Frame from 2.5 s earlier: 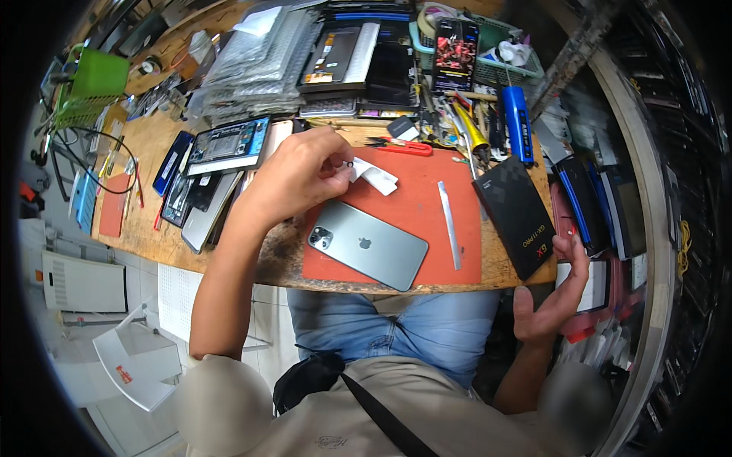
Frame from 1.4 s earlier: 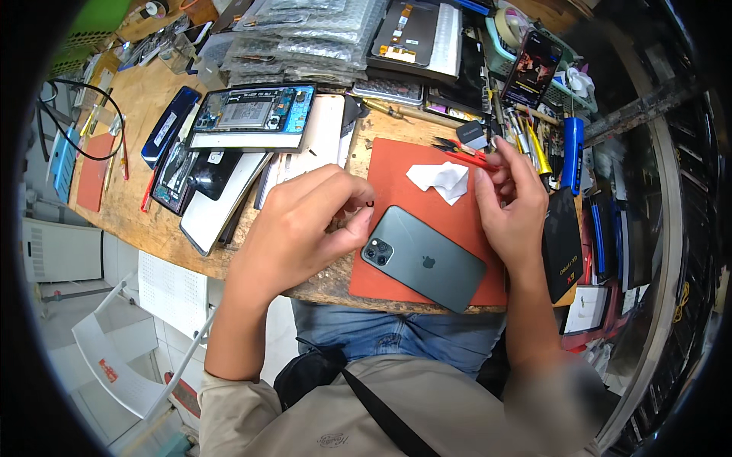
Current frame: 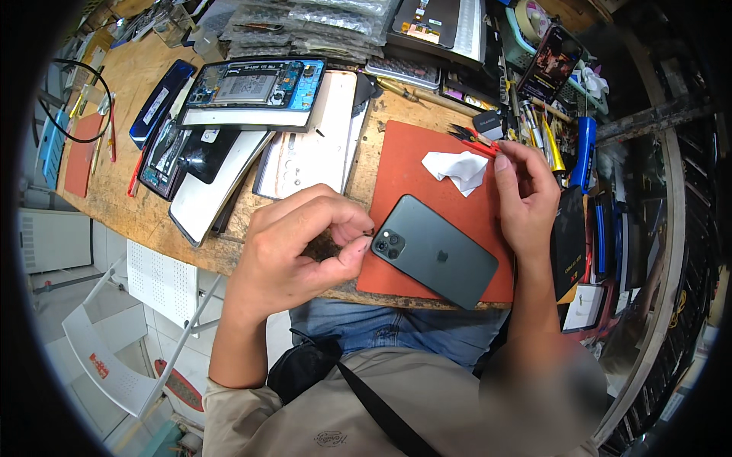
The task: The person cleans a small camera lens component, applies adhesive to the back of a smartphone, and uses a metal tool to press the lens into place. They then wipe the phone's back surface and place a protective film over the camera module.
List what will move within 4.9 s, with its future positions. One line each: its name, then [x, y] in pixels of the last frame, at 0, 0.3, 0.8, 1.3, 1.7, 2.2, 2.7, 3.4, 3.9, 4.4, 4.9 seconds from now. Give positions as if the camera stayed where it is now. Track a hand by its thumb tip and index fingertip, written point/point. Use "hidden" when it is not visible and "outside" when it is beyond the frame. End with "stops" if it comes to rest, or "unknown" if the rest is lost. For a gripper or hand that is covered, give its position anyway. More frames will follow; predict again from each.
small black camera lens component: [371, 233] [401, 210] [450, 146] [452, 164] [453, 165] [444, 157] [449, 163] [453, 159] [454, 158] [444, 147] [446, 153]
white cleaning cloth: [457, 170] [453, 168] [464, 160] [462, 169] [464, 170] [485, 135] [469, 170] [469, 172] [464, 175] [468, 167] [480, 183]
left hand: [361, 241]/[363, 225] [384, 219]/[392, 204] [440, 155]/[442, 138] [443, 173]/[449, 153] [443, 175]/[447, 154] [435, 169]/[440, 147] [439, 172]/[444, 155] [445, 167]/[451, 148] [445, 167]/[450, 149] [438, 159]/[435, 138] [439, 165]/[439, 142]
right hand: [498, 160]/[502, 145] [472, 164]/[476, 153] [474, 146]/[450, 144] [469, 161]/[444, 153] [472, 154]/[437, 146] [474, 155]/[486, 153] [461, 169]/[448, 156] [469, 167]/[450, 159] [463, 172]/[450, 157] [463, 160]/[458, 161] [476, 154]/[468, 150]

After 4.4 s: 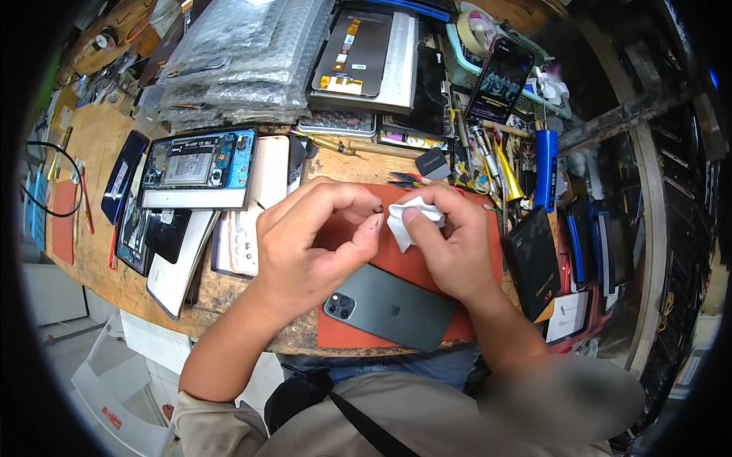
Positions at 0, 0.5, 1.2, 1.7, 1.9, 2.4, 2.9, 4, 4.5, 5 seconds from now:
small black camera lens component: [379, 209] [381, 215] [394, 227] [394, 224] [392, 222] [389, 220] [390, 225] [405, 207] [390, 211] [374, 216]
white cleaning cloth: [409, 221] [421, 240] [409, 230] [406, 226] [405, 228] [406, 224] [407, 228] [414, 221] [407, 232] [427, 196]
left hand: [374, 220]/[366, 203] [377, 226]/[371, 206] [386, 237]/[388, 220] [386, 233]/[386, 216] [385, 230]/[384, 215] [380, 230]/[381, 215] [376, 231]/[383, 217] [397, 224]/[399, 201] [379, 237]/[383, 219] [367, 225]/[364, 212]
right hand: [405, 212]/[402, 213] [415, 208]/[409, 202] [404, 220]/[387, 206] [413, 213]/[388, 213] [413, 215]/[384, 211] [409, 222]/[388, 213] [410, 219]/[388, 211] [422, 210]/[407, 197] [416, 218]/[393, 210] [423, 193]/[429, 173]

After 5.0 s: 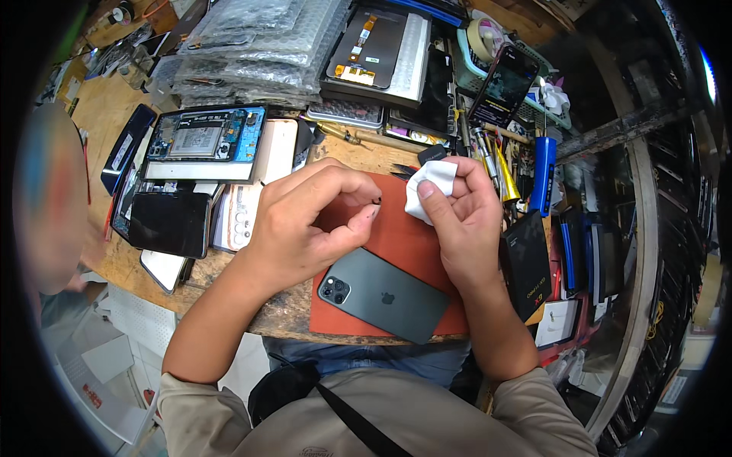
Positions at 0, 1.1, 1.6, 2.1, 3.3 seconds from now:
small black camera lens component: [376, 201] [389, 210] [387, 205] [388, 205] [287, 273]
white cleaning cloth: [428, 189] [398, 215] [399, 214] [403, 214] [422, 181]
left hand: [369, 210]/[368, 196] [376, 219]/[381, 204] [379, 216]/[380, 200] [379, 215]/[381, 201] [285, 289]/[280, 274]
right hand: [425, 185]/[432, 166] [404, 208]/[385, 205] [402, 210]/[391, 206] [406, 206]/[392, 201] [432, 169]/[434, 166]

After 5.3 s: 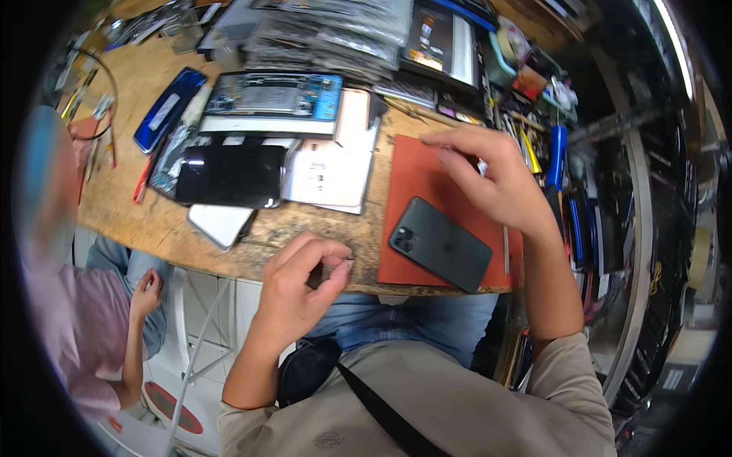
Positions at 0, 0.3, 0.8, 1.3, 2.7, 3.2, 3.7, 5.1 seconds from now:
small black camera lens component: [350, 257] [385, 246] [391, 245] [392, 245] hidden hidden hidden hidden
white cleaning cloth: hidden [479, 163] [479, 163] [479, 163] [479, 163] [479, 163] [479, 163] [463, 248]
left hand: [347, 264]/[348, 253] [373, 252]/[376, 242] [378, 254]/[384, 241] [383, 253]/[385, 238] [372, 269]/[389, 247] [367, 266]/[381, 248] [325, 256]/[320, 256] [450, 270]/[448, 249]
right hand: [435, 145]/[419, 127] [475, 218]/[467, 206] [468, 229]/[464, 217] [468, 231]/[465, 220] [427, 273]/[419, 253] [422, 273]/[407, 253] [422, 273]/[410, 246] [464, 262]/[466, 249]

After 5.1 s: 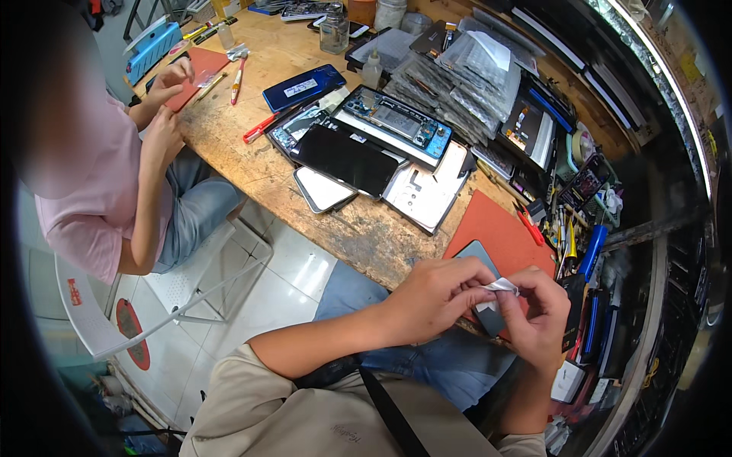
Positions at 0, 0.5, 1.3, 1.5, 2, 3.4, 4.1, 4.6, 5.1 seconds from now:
white cleaning cloth: [498, 288] [487, 278] [438, 301] [499, 250] [457, 166] [353, 13] [353, 13] [345, 14] [506, 129]
left hand: [485, 296]/[489, 280] [476, 271]/[480, 274] [404, 288]/[394, 275] [289, 190]/[283, 195] [242, 119]/[240, 129] [232, 129]/[231, 138] [226, 124]/[229, 140] [230, 128]/[228, 141] [212, 124]/[214, 134]
right hand: [498, 294]/[503, 282] [482, 282]/[487, 270] [437, 304]/[438, 292] [473, 249]/[486, 251] [436, 160]/[438, 151] [352, 13]/[353, 10] [354, 10]/[354, 8] [355, 9]/[353, 7] [501, 127]/[498, 116]

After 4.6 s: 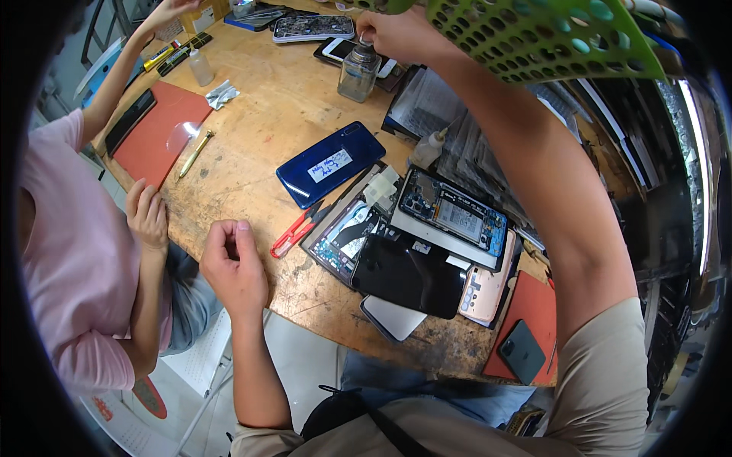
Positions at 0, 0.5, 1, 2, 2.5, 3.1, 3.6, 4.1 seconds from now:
white cleaning cloth: [365, 39] [567, 234] [495, 343] [507, 350] [498, 351] [517, 332] [505, 330] [496, 346]
left hand: [241, 222]/[242, 238] [208, 203]/[212, 212] [200, 183]/[200, 191] [190, 186]/[192, 195] stops
right hand: [381, 35]/[377, 31] [565, 237]/[566, 230] [504, 348]/[503, 345] [510, 354]/[510, 349] [504, 353]/[504, 349] [518, 335]/[517, 332] [506, 340]/[504, 340] [503, 352]/[504, 347]

